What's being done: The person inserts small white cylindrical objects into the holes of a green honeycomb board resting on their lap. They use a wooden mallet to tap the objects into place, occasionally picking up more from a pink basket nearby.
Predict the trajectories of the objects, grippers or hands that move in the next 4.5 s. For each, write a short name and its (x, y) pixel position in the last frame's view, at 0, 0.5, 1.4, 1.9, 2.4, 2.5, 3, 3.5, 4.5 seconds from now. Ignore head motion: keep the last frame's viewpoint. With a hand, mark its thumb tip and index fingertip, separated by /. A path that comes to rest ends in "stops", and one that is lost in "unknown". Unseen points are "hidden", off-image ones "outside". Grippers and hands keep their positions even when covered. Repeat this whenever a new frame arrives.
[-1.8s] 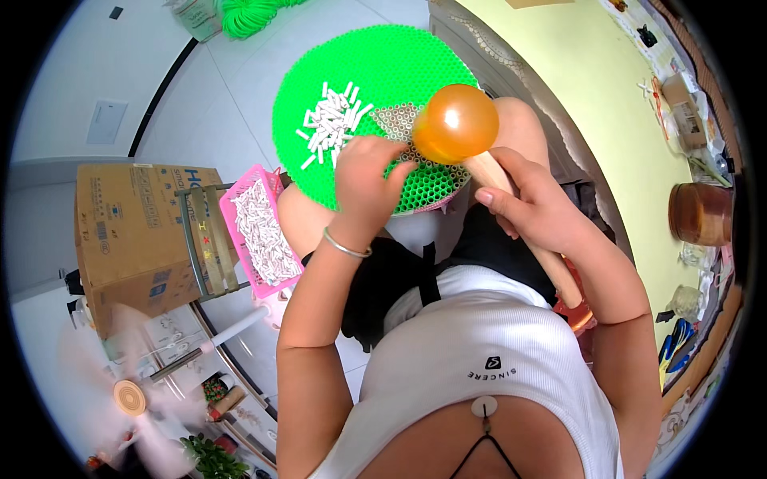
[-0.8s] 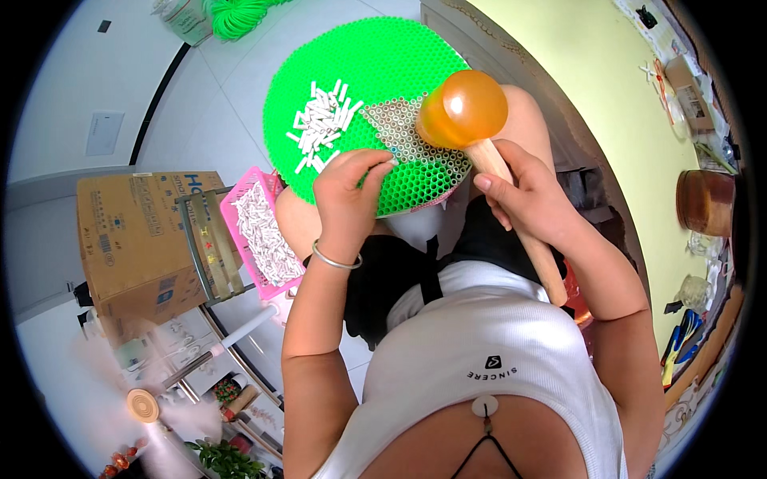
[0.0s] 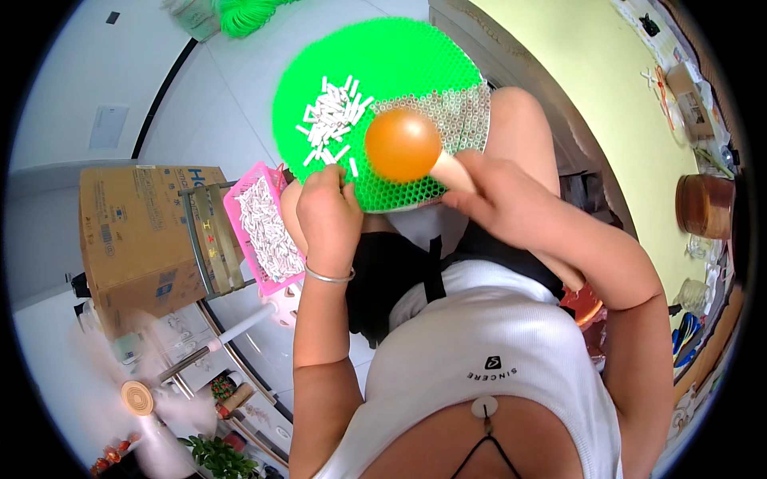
orange-headed mallet with wooden handle: (424, 158) (487, 141) (451, 172) (488, 148) (453, 173) (438, 178) (485, 141) stops
left hand: (347, 186)/(343, 176) (364, 165)/(358, 156) (346, 162)/(347, 147) (413, 164)/(412, 158) (358, 145)/(351, 136) (355, 140)/(352, 131) (344, 140)/(342, 130) (405, 165)/(407, 159) (396, 169)/(391, 161)
right hand: (449, 200)/(457, 181) (483, 179)/(481, 169) (467, 203)/(471, 176) (486, 188)/(486, 181) (459, 210)/(471, 188) (457, 210)/(468, 189) (482, 177)/(484, 178) stops

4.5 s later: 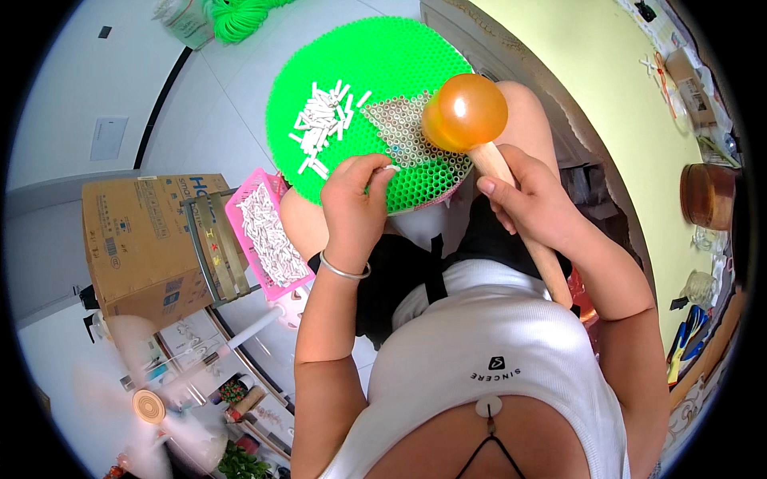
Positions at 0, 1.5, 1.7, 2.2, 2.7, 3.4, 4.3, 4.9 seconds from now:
orange-headed mallet with wooden handle: (479, 139) (479, 155) (470, 156) (465, 153) (492, 147) (489, 144) (488, 150) (455, 183)
small white tube: hidden (348, 143) (348, 143) (347, 140) (409, 167) hidden hidden hidden
left hand: (391, 172)/(385, 163) (397, 176)/(399, 170) (403, 174)/(406, 166) (351, 143)/(344, 135) (407, 170)/(406, 166) (349, 135)/(348, 125) (411, 174)/(412, 169) (330, 175)/(333, 159)
right hand: (478, 180)/(478, 179) (479, 199)/(478, 186) (471, 201)/(472, 190) (466, 200)/(466, 178) (489, 190)/(491, 190) (484, 191)/(488, 184) (484, 187)/(485, 184) (468, 226)/(474, 201)

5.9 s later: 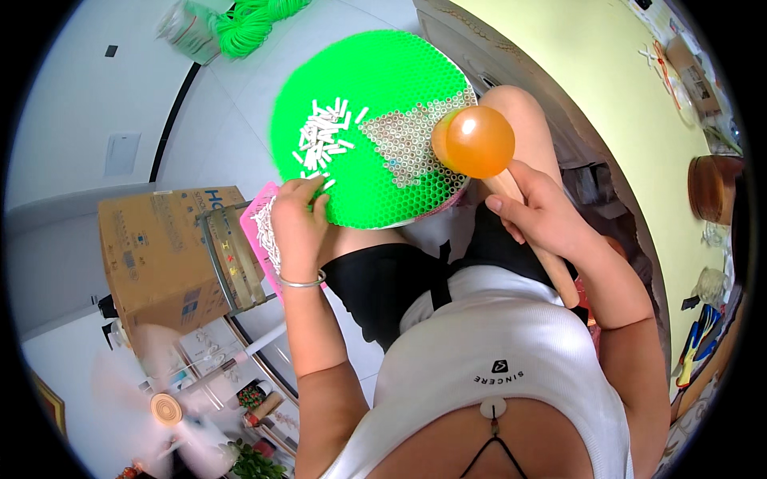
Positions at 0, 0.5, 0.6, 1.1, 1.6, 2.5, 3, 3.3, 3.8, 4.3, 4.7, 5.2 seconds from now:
orange-headed mallet with wooden handle: (489, 165) (491, 167) (492, 167) (492, 168) (458, 200) (497, 163) (475, 169) (506, 152) (504, 157) (496, 163) (472, 171) (510, 162)
small white tube: (328, 184) (345, 177) (363, 180) hidden hidden hidden hidden hidden hidden hidden hidden hidden
left hand: (321, 195)/(320, 180) (336, 184)/(337, 171) (356, 190)/(355, 180) (415, 188)/(418, 188) (322, 172)/(314, 167) (429, 187)/(429, 182) (338, 155)/(343, 141) (338, 156)/(342, 142) (431, 176)/(434, 170) (431, 178)/(431, 172) (345, 142)/(336, 135) (434, 180)/(437, 173)
right hand: (486, 198)/(487, 194) (486, 201)/(483, 190) (486, 201)/(483, 189) (485, 201)/(486, 194) (464, 232)/(472, 211) (492, 204)/(496, 202) (478, 212)/(485, 194) (501, 193)/(508, 195) (500, 197)/(504, 197) (493, 209)/(499, 205) (477, 214)/(487, 198) (505, 201)/(513, 201)

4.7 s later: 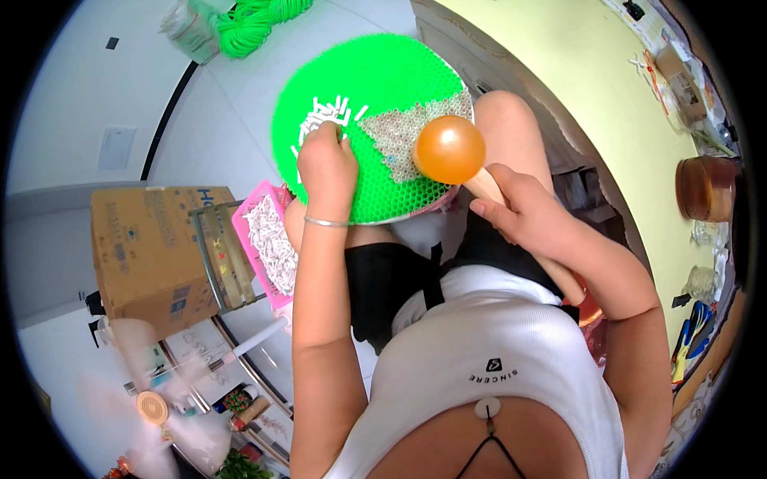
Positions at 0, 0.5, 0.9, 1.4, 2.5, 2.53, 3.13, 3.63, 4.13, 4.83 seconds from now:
orange-headed mallet with wooden handle: (469, 169) (504, 162) (493, 172) (502, 165) (446, 190) (454, 187) (499, 167) (486, 189) (507, 151) (504, 173)
left hand: (346, 139)/(338, 132) (432, 177)/(434, 171) (418, 166)/(416, 154) (327, 142)/(330, 127) (332, 153)/(326, 147) (331, 153)/(326, 147) (429, 183)/(427, 178) (384, 168)/(377, 160) (324, 158)/(320, 153) (439, 183)/(441, 179)
right hand: (472, 209)/(482, 196) (499, 198)/(506, 199) (492, 211)/(499, 203) (497, 202)/(503, 201) (468, 225)/(472, 200) (470, 222)/(475, 200) (497, 204)/(503, 202) (483, 225)/(490, 207) (500, 192)/(506, 195) (498, 207)/(504, 207)

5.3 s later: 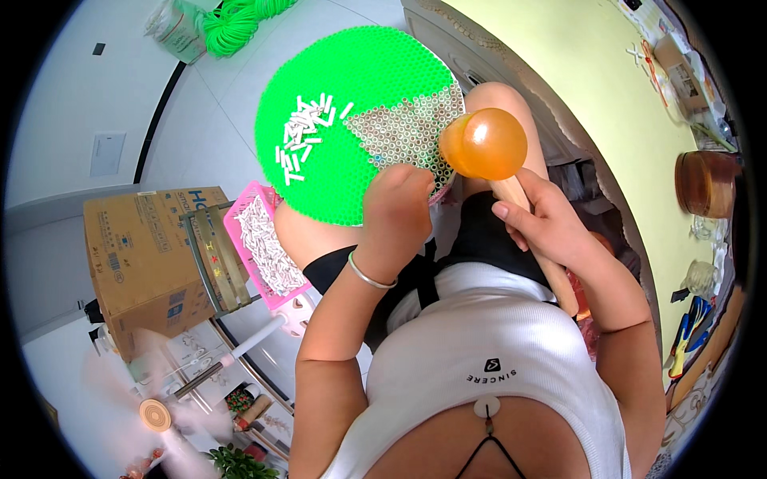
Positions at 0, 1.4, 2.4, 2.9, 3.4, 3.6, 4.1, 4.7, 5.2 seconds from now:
orange-headed mallet with wooden handle: (497, 169) (494, 175) (497, 167) (496, 178) (491, 197) (472, 200) (483, 166) (476, 162) (475, 163)
left hand: (428, 184)/(430, 181) (418, 191)/(421, 184) (414, 192)/(415, 183) (425, 198)/(427, 197) (411, 191)/(414, 176) (350, 148)/(347, 131) (349, 106)/(347, 104) (349, 109)/(353, 100) (407, 182)/(405, 179)
right hand: (492, 206)/(496, 203) (490, 213)/(494, 206) (493, 206)/(499, 203) (493, 215)/(498, 211) (485, 239)/(493, 223) (476, 234)/(491, 216) (481, 211)/(482, 200) (473, 201)/(483, 203) (475, 201)/(479, 201)

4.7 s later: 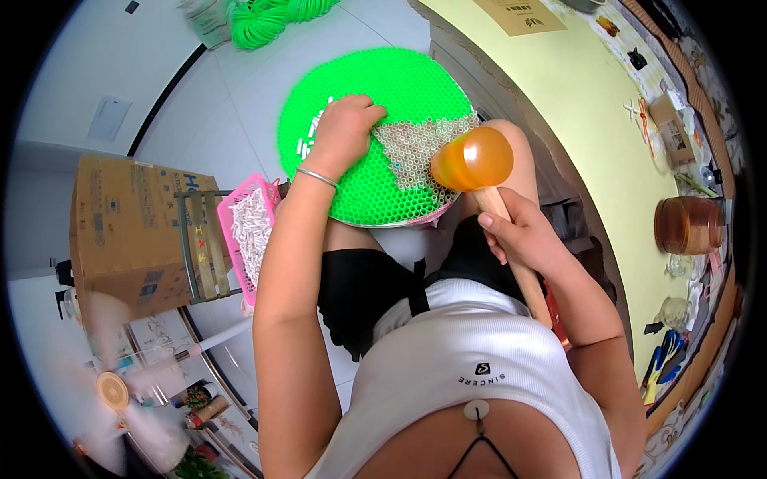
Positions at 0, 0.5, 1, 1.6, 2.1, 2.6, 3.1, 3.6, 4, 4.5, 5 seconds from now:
orange-headed mallet with wooden handle: (483, 182) (482, 183) (476, 187) (490, 179) (492, 188) (491, 190) (491, 187) (466, 190) (493, 174) (438, 201) (486, 181)
small white tube: hidden hidden hidden hidden hidden hidden hidden hidden (342, 160) (339, 155) (420, 190)
left hand: (373, 120)/(378, 112) (419, 193)/(418, 189) (382, 180)/(382, 165) (335, 173)/(337, 164) (317, 173)/(318, 164) (419, 197)/(422, 190) (422, 198)/(429, 191) (340, 161)/(341, 154) (413, 193)/(414, 187) (344, 161)/(334, 152) (415, 197)/(416, 192)
right hand: (477, 215)/(484, 220) (479, 215)/(481, 217) (475, 224)/(477, 217) (484, 215)/(488, 217) (486, 217)/(484, 214) (486, 219)/(482, 212) (485, 218)/(486, 216) (470, 224)/(476, 214) (486, 207)/(489, 210) (455, 231)/(466, 215) (481, 215)/(486, 217)

